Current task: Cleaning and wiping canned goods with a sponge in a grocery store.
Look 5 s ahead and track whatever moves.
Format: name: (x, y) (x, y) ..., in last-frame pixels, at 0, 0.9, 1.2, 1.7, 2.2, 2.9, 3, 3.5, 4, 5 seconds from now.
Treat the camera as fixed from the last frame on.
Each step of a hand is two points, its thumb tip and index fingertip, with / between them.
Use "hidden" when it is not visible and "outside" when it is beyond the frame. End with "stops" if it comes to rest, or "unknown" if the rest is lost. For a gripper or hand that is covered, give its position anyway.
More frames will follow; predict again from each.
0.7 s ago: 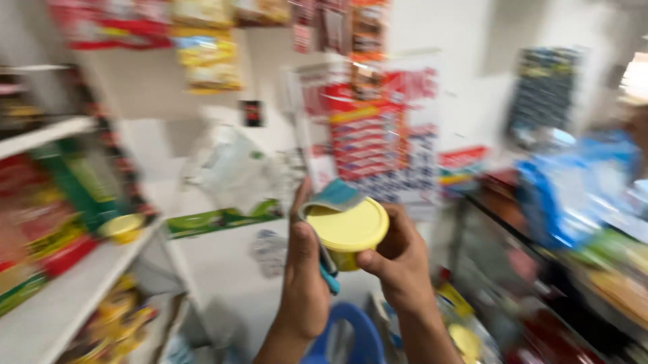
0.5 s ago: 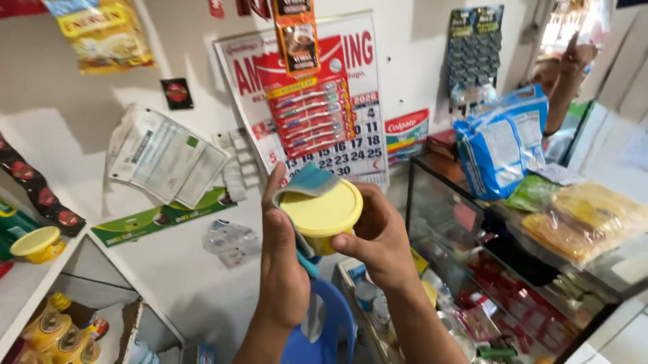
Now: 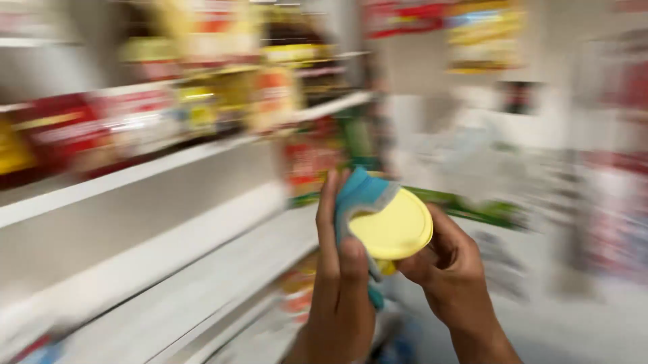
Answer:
small yellow lidded tub: (391, 229) (255, 326) outside outside outside outside outside (472, 344) outside outside
teal and grey cleaning cloth: (358, 202) (183, 362) outside outside outside outside outside (459, 316) outside outside
left hand: (354, 243)/(340, 179) (255, 352)/(175, 296) outside outside outside outside outside (458, 345)/(450, 308) outside outside
right hand: (402, 264)/(405, 203) (285, 254)/(249, 249) (39, 64)/(39, 73) outside outside outside outside outside/(491, 334) outside outside

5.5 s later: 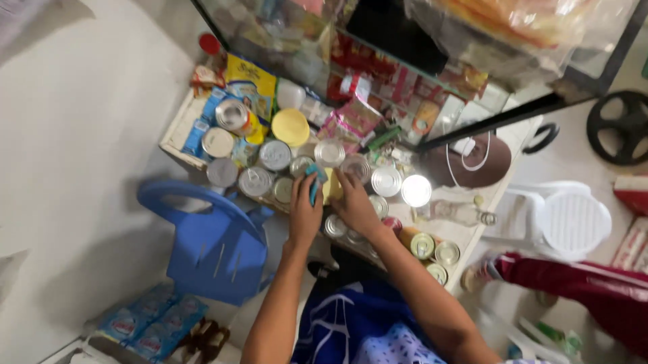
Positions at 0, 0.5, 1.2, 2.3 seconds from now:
small yellow lidded tub: (328, 186) (325, 192) (329, 194) (353, 210)
teal and grey cleaning cloth: (315, 180) (310, 188) (312, 193) (330, 206)
left hand: (322, 189)/(317, 174) (322, 199)/(311, 175) (322, 212)/(307, 187) (325, 226)/(327, 206)
right hand: (332, 203)/(334, 169) (341, 215)/(347, 186) (331, 234)/(331, 212) (342, 246)/(352, 214)

